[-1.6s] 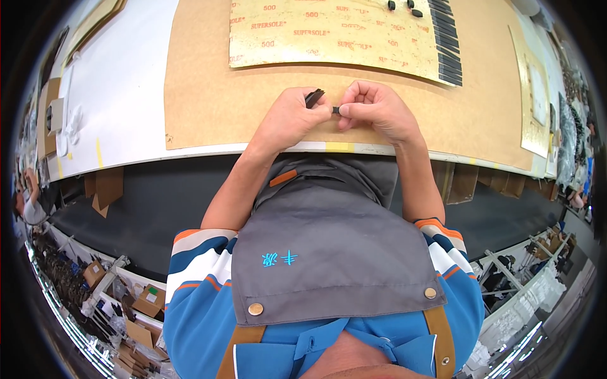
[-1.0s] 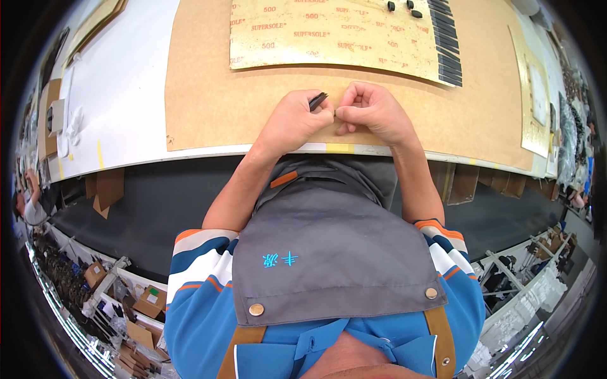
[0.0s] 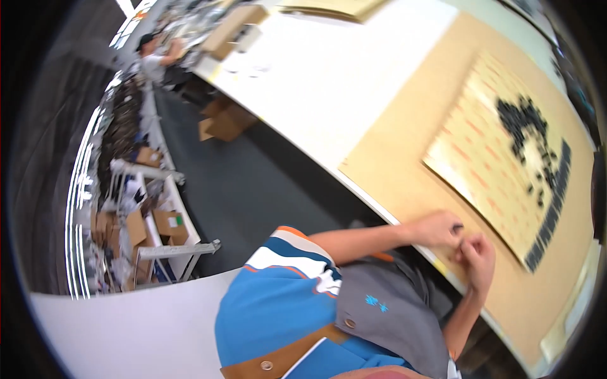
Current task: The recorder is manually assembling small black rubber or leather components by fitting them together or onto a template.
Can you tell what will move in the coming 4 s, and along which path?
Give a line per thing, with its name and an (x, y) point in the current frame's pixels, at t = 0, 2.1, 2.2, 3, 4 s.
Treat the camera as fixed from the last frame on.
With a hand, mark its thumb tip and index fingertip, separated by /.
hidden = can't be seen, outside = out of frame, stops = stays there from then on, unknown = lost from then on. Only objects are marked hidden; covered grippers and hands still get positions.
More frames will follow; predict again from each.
bundle of black strips: (457, 227) (448, 216) (446, 217) (433, 213) (439, 204)
left hand: (459, 243)/(453, 240) (451, 231)/(446, 232) (450, 232)/(444, 233) (441, 230)/(440, 227) (450, 198)/(460, 200)
right hand: (465, 243)/(465, 246) (460, 233)/(459, 237) (457, 236)/(452, 245) (448, 235)/(440, 242) (481, 195)/(481, 204)

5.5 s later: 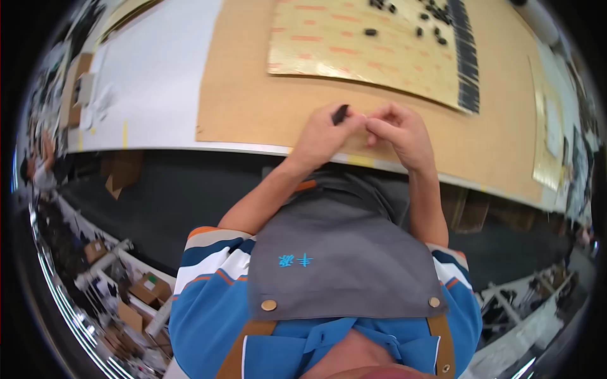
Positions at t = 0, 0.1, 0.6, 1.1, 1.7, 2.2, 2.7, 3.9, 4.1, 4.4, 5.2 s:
bundle of black strips: (340, 115) (347, 112) (347, 114) (349, 114) (350, 112) (351, 112) (352, 114) (350, 127) (349, 123) (334, 111) (343, 102)
small black strip loop: hidden (374, 122) (370, 130) (370, 129) (372, 129) (370, 129) (370, 129) (365, 138) (369, 132) (392, 39) (419, 21)
left hand: (364, 119)/(360, 126) (367, 119)/(364, 126) (364, 129)/(359, 135) (364, 129)/(359, 134) (366, 126)/(362, 129) (366, 128)/(362, 131) (364, 129)/(360, 131) (362, 140)/(356, 141) (365, 135)/(360, 138) (345, 99)/(361, 104) (359, 96)/(367, 105)
right hand: (374, 121)/(372, 121) (377, 122)/(376, 122) (373, 129)/(376, 130) (375, 131)/(375, 129) (380, 130)/(379, 128) (376, 128)/(379, 128) (374, 129)/(378, 128) (364, 139)/(372, 156) (364, 137)/(372, 150) (387, 75)/(391, 78) (374, 108)/(371, 109)

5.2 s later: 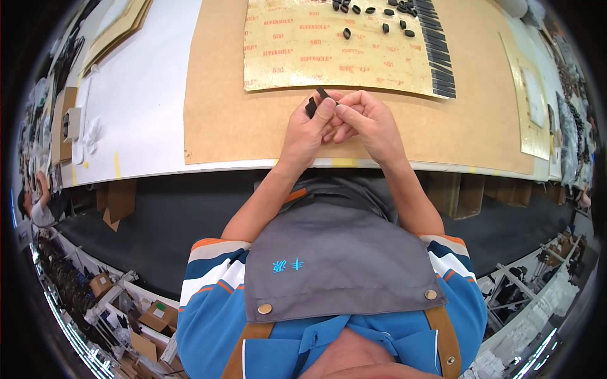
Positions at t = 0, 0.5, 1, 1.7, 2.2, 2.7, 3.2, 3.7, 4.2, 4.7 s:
bundle of black strips: (311, 107) (304, 111) (311, 112) (316, 115) (319, 116) stops
small black strip loop: (326, 97) (337, 105) (341, 111) (347, 120) (344, 126) (345, 124) (341, 125) (341, 124) (340, 128) (345, 124)
left hand: (326, 99)/(336, 106) (314, 94)/(323, 105) (331, 109)/(336, 117) (339, 117)/(337, 125) (338, 128)/(334, 135) stops
right hand: (343, 106)/(340, 108) (353, 105)/(350, 105) (347, 111)/(349, 111) (348, 121)/(347, 120) (349, 127)/(351, 126) (363, 125)/(353, 119) (351, 125)/(354, 125) (349, 125)/(353, 124) (345, 124)/(352, 125) (350, 126)/(351, 140)

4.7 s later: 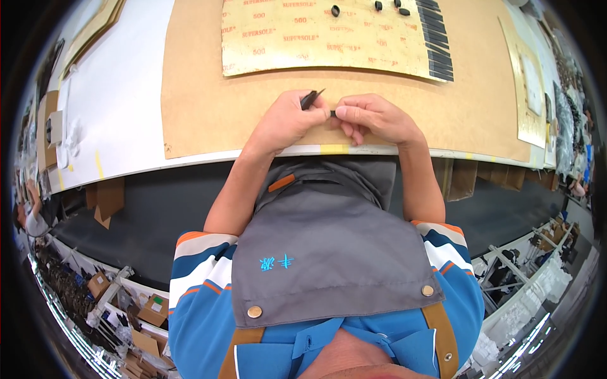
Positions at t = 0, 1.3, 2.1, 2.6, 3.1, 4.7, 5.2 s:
bundle of black strips: (309, 99) (289, 103) (293, 99) (297, 102) (299, 106) (308, 99) (309, 100)
small black strip loop: (333, 114) outside stops
small black strip loop: hidden hidden (324, 93) (329, 106) (330, 113) stops
left hand: (327, 114)/(322, 119) (299, 85)/(319, 77) (312, 88)/(322, 92) (324, 101)/(321, 109) (325, 112)/(320, 120) stops
right hand: (339, 111)/(341, 126) (313, 99)/(315, 93) (336, 89)/(335, 90) (334, 104)/(332, 104) (339, 111)/(339, 112) stops

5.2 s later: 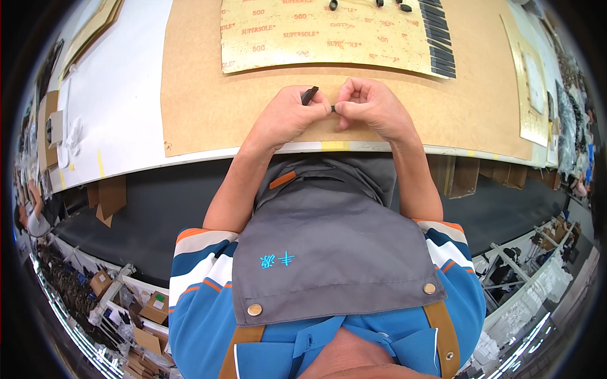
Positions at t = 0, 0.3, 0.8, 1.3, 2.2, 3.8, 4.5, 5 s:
bundle of black strips: (309, 95) (311, 97) (303, 105) (295, 99) (292, 99) (291, 121) (295, 118) (287, 115)
small black strip loop: (379, 2) (379, 2) (379, 2) (379, 2) (379, 3) (329, 103) (329, 100) (326, 99)
left hand: (327, 109)/(323, 112) (329, 110)/(325, 114) (324, 117)/(321, 117) (323, 110)/(325, 101) (321, 102)/(323, 96) (322, 104)/(327, 91) (323, 110)/(329, 95) (317, 106)/(313, 100)
right hand: (338, 107)/(342, 105) (338, 107)/(341, 104) (335, 115)/(338, 127) (336, 101)/(342, 119) (376, 3)/(383, 2) (332, 113)/(333, 103) (334, 104)/(336, 107) (334, 108)/(329, 102)

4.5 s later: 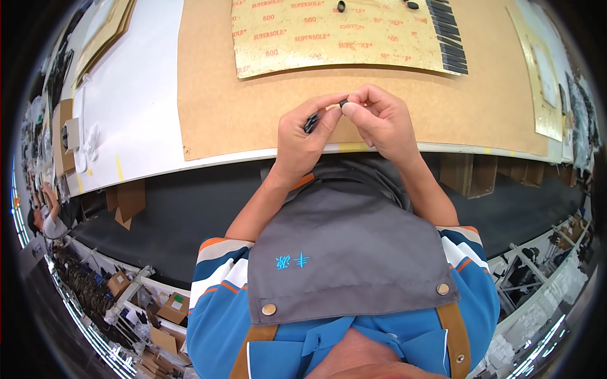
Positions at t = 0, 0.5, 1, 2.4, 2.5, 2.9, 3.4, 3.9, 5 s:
bundle of black strips: (311, 122) (303, 119) (308, 111) (306, 127) (306, 132) (311, 134) (305, 108) (307, 106) (314, 108)
small black strip loop: (343, 103) (340, 102) (341, 104) (348, 114) (348, 117) (349, 119) (340, 18) outside outside
left hand: (337, 114)/(343, 98) (332, 110)/(328, 103) (342, 112)/(338, 109) (345, 126)/(334, 114) (344, 129)/(334, 117) (349, 130)/(338, 122) (322, 97)/(335, 100) (320, 93)/(335, 84) (337, 101)/(337, 102)
right hand: (348, 107)/(350, 110) (349, 111)/(343, 105) (349, 112)/(344, 95) (359, 106)/(347, 106) (358, 108)/(345, 109) (357, 115)/(342, 114) (354, 30)/(354, 23) (323, 110)/(323, 105) (348, 99)/(348, 98)

